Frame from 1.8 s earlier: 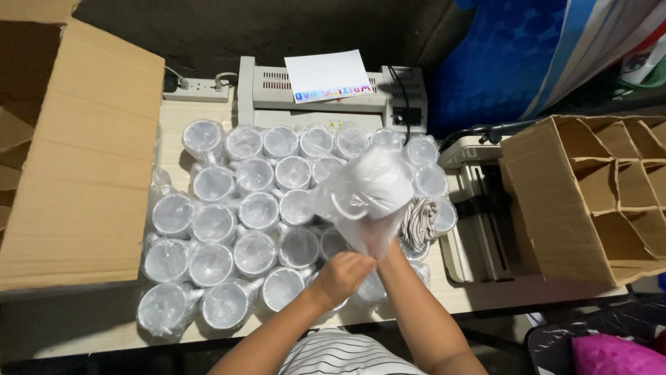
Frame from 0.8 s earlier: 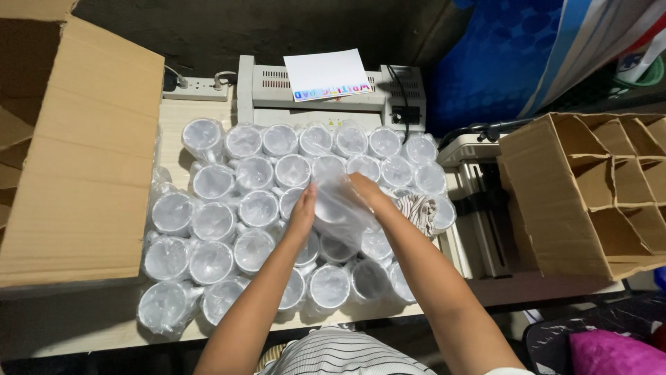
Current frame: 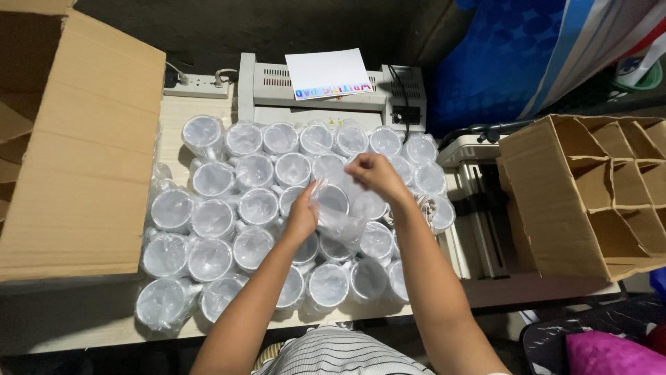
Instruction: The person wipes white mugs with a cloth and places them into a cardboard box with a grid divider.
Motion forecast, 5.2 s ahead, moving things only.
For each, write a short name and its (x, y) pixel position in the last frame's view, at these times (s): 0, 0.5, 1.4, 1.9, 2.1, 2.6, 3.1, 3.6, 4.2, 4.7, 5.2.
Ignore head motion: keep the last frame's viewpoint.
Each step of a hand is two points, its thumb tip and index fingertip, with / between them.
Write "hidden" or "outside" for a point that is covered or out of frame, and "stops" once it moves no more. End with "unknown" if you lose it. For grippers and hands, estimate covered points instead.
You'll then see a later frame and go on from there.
white mug in clear plastic bag: (331, 205) (331, 209) (338, 198) (336, 200) (336, 200) (330, 201) (333, 167) (100, 62) outside outside outside
left hand: (314, 203)/(318, 180) (320, 205)/(330, 186) (333, 208)/(335, 200) (332, 233)/(329, 222) (335, 233)/(330, 222) (340, 229)/(332, 218) (328, 175)/(311, 150) (120, 83)/(88, 38) outside outside outside
right hand: (346, 169)/(349, 176) (331, 209)/(328, 204) (328, 229)/(337, 214) (335, 235)/(338, 224) (336, 236)/(338, 221) (338, 228)/(332, 201) (333, 192)/(338, 163) (136, 122)/(113, 59) outside outside (28, 107)/(4, 46)

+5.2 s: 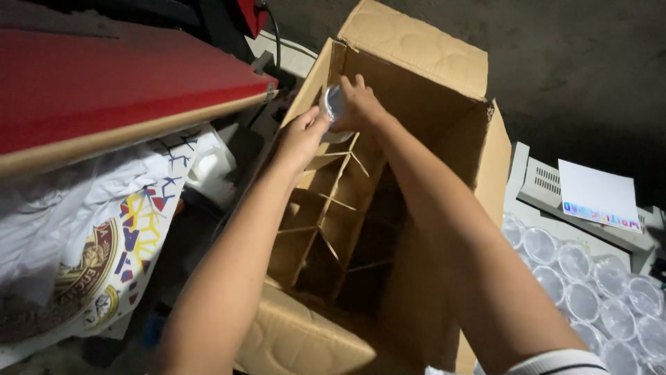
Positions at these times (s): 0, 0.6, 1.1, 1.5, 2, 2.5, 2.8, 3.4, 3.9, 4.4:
white mug in clear plastic bag: (333, 106) (333, 120) (332, 125) (331, 129) (329, 135) (332, 135) (330, 147) (408, 160) hidden hidden
left hand: (327, 115)/(319, 107) (327, 118)/(325, 111) (328, 126)/(324, 118) (330, 125)/(328, 119) (330, 130)/(328, 122) (327, 131)/(325, 123) (330, 130)/(333, 120) (412, 196)/(418, 172) outside outside
right hand: (331, 134)/(342, 78) (323, 142)/(344, 107) (320, 152)/(334, 121) (325, 150)/(336, 123) (320, 172)/(328, 138) (323, 158)/(333, 131) (331, 163)/(335, 131) (499, 269)/(520, 236) outside outside

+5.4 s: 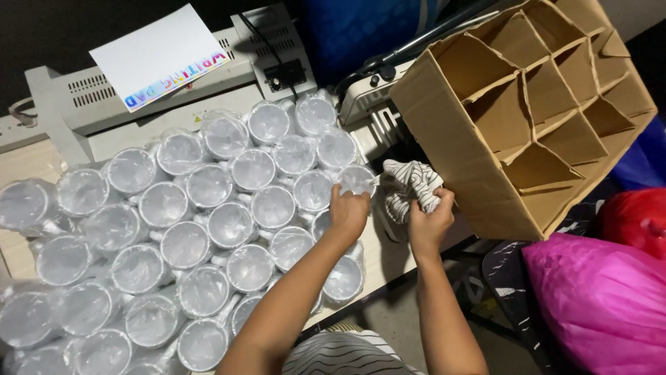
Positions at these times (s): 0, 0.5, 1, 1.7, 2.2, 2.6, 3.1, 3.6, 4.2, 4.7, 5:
white mug: (356, 183) (286, 199) (193, 235) (194, 231) (196, 229) (214, 220) (217, 217) (218, 211) (218, 211) (199, 217) (231, 212)
striped cloth: (410, 187) (356, 181) (275, 223) (276, 232) stops
clear plastic bag: (356, 183) (291, 196) (202, 229) (199, 229) (198, 233) (215, 230) (216, 229) (210, 208) (215, 237) (196, 234) (191, 229)
left hand: (361, 202)/(362, 204) (297, 225)/(307, 214) (217, 250)/(222, 244) (213, 248)/(216, 244) (201, 263)/(198, 256) (196, 256)/(191, 246) (185, 205)/(183, 205) (183, 175)/(184, 177) (212, 240)/(194, 226) (204, 228)/(184, 211) (192, 220)/(190, 210)
right hand: (415, 198)/(432, 192) (362, 185)/(375, 170) (275, 250)/(287, 232) (229, 211)/(231, 193) (242, 204)/(247, 204) (260, 208)/(259, 201) (243, 181)/(244, 186) (245, 187)/(243, 182) (253, 231)/(248, 222) (195, 239)/(200, 187) (244, 207)/(263, 166)

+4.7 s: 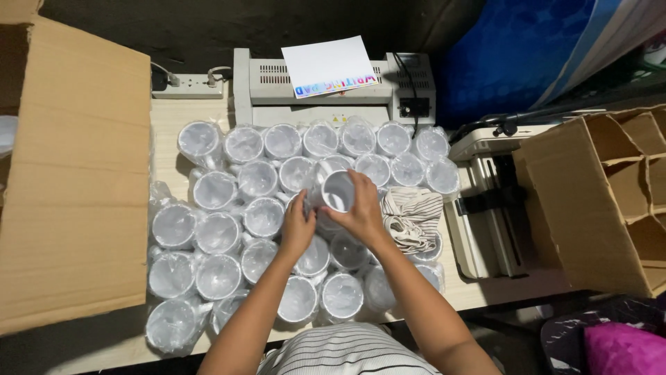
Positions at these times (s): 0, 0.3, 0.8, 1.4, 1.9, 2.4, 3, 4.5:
white mug: (336, 193) (352, 199) (360, 205) (335, 202) (347, 203) (365, 217) (366, 213) (367, 200)
striped cloth: (412, 219) (412, 219) (412, 219) (408, 213) (382, 208) (399, 233) hidden (360, 242)
clear plastic bag: (318, 208) (316, 203) (304, 188) stops
left hand: (312, 209)/(303, 189) (305, 199)/(306, 191) (311, 199)/(316, 188) (294, 187)/(323, 188) (319, 187)/(332, 185) (352, 196)/(349, 181) (357, 197)/(358, 178) (307, 175)/(337, 170)
right hand: (324, 210)/(350, 169) (371, 197)/(387, 172) (350, 235)/(395, 187) (396, 243)/(400, 218) (380, 232)/(387, 209) (350, 265)/(348, 229) (342, 266)/(347, 216) (390, 227)/(355, 198)

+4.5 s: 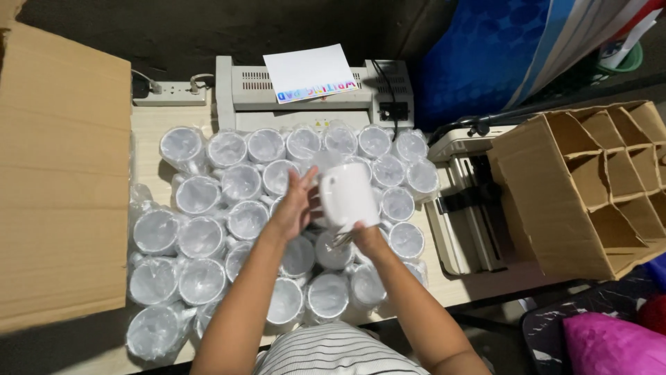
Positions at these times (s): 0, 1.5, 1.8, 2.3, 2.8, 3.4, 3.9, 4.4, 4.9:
white mug: (349, 196) (321, 178) (304, 179) (303, 179) (309, 180) (307, 190) (302, 200) (304, 194) (307, 183)
striped cloth: (343, 236) (343, 220) (360, 208) (374, 198) (325, 220) hidden hidden hidden (334, 222)
left hand: (289, 172)/(319, 169) (280, 165)/(314, 161) (263, 168)/(307, 160) (254, 170)/(293, 159) (271, 172)/(286, 165) (287, 179)/(278, 164) (276, 180)/(285, 167) (269, 173)/(289, 165) (257, 170)/(286, 160)
right hand: (371, 220)/(337, 195) (351, 218)/(335, 198) (375, 217)/(359, 186) (367, 231)/(358, 213) (317, 223)/(301, 204) (299, 239)/(290, 214) (281, 239)/(278, 213) (288, 226)/(290, 203) (344, 174)/(317, 171)

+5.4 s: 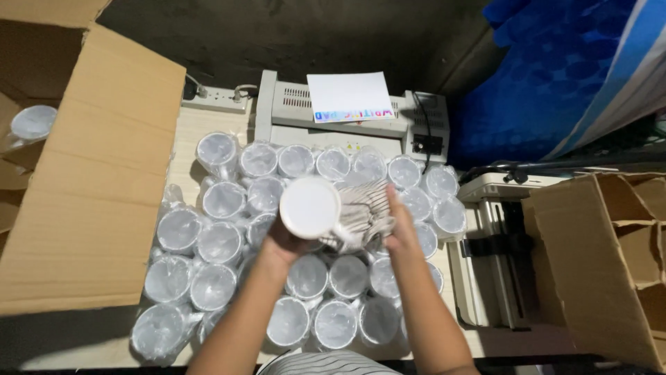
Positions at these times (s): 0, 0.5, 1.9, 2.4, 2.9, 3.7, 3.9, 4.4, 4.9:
white mug: (311, 209) (315, 182) (347, 217) (330, 208) (325, 199) (321, 207) (333, 213) (331, 215) (334, 205)
striped cloth: (361, 215) (375, 215) (384, 209) (378, 212) (356, 228) (346, 198) (376, 206) (368, 222) (351, 262)
left hand: (276, 187)/(305, 183) (268, 184)/(301, 177) (334, 217)/(340, 216) (293, 191)/(311, 190) (316, 198)/(292, 166) (291, 195)/(312, 182) (312, 201)/(314, 179) (315, 204)/(310, 171) (281, 206)/(293, 168)
right hand: (384, 188)/(363, 194) (423, 185)/(394, 182) (351, 174)/(343, 180) (354, 152)/(349, 171) (359, 168)/(341, 181) (336, 244)/(357, 183) (340, 268)/(336, 229) (328, 271)/(321, 231) (365, 206)/(346, 201)

